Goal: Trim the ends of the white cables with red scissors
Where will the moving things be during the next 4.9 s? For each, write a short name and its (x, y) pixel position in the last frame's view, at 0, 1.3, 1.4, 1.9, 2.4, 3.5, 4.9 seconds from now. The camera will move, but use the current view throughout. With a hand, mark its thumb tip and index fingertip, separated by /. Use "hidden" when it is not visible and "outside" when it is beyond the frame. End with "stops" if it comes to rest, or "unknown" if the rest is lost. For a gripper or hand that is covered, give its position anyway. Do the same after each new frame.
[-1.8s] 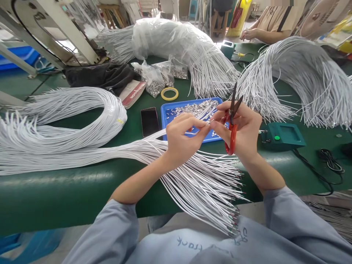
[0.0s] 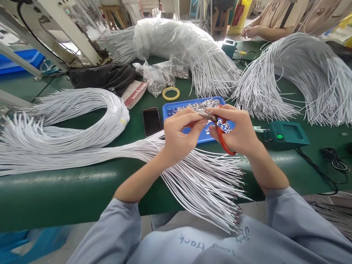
red-handled scissors: (217, 126) (240, 121) (239, 121) (240, 120) (242, 119) (239, 123) (236, 123)
left hand: (208, 120)/(210, 125) (216, 128)/(213, 130) (216, 128)/(213, 130) (220, 130)/(217, 131) (224, 132)/(218, 132) (222, 127)/(212, 128) (211, 142)/(211, 143)
right hand: (211, 129)/(200, 116) (214, 125)/(218, 107) (214, 125)/(218, 107) (215, 124)/(220, 109) (215, 124)/(219, 110) (213, 125)/(220, 112) (229, 116)/(231, 113)

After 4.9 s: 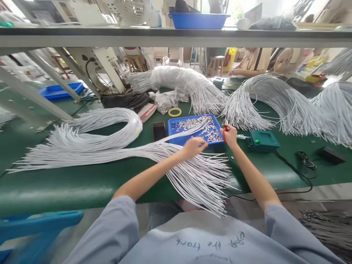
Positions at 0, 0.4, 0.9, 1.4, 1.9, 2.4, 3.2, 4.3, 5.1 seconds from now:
red-handled scissors: (225, 132) (225, 135) (225, 136) (225, 137) stops
dark smartphone: (159, 131) (159, 131) (159, 131) (158, 132) (158, 132) (158, 132) (159, 132) (156, 118) (163, 110)
left hand: (204, 144)/(205, 146) (165, 129)/(160, 127) unknown
right hand: (219, 127)/(220, 125) (223, 130)/(223, 126) (222, 132)/(222, 128) (222, 132)/(222, 128) (221, 134)/(222, 130) stops

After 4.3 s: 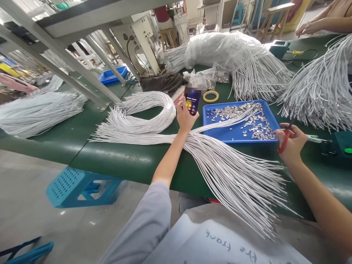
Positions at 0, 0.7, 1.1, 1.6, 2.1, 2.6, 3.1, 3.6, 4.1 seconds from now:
dark smartphone: (191, 101) (205, 92) (222, 102) (222, 97) (219, 94) (186, 116) stops
left hand: (195, 111)/(183, 97) (203, 110)/(195, 94) (217, 116)/(218, 99) (216, 118)/(217, 96) (218, 117)/(209, 90) (192, 120)/(180, 107) (188, 122)/(181, 112) (186, 128)/(181, 113) (185, 119)/(182, 116)

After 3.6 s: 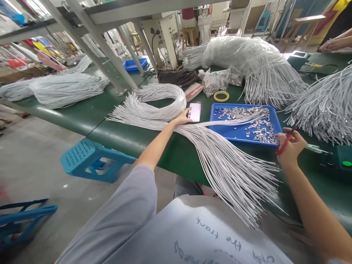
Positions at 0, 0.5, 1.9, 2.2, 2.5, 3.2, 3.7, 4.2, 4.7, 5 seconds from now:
left hand: (192, 122)/(190, 107) (193, 113)/(191, 110) (193, 111)/(190, 108) (194, 112)/(190, 105) (193, 111)/(190, 109) (193, 111)/(190, 109) (193, 111)/(191, 108) (199, 115)/(190, 103) (199, 122)/(192, 104) (198, 119)/(191, 105)

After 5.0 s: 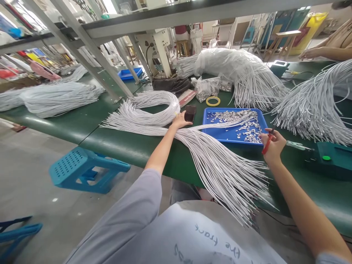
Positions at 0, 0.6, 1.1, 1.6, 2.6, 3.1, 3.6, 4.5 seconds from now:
left hand: (191, 124)/(185, 110) (191, 118)/(185, 110) (193, 120)/(185, 110) (190, 116)/(186, 109) stops

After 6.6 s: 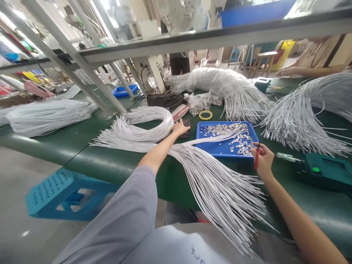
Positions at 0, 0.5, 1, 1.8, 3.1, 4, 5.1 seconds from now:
red-handled scissors: (257, 155) (253, 154) (255, 158) (255, 153) (260, 134) (260, 128) (240, 137)
white cable: hidden hidden hidden (184, 143) (192, 131) (205, 128) (199, 130)
right hand: (249, 147)/(251, 144) (246, 147)/(246, 143) (248, 146)/(249, 143) (250, 147)/(250, 142) (240, 129)/(248, 122) (239, 126)/(247, 119) (232, 134)/(231, 125)

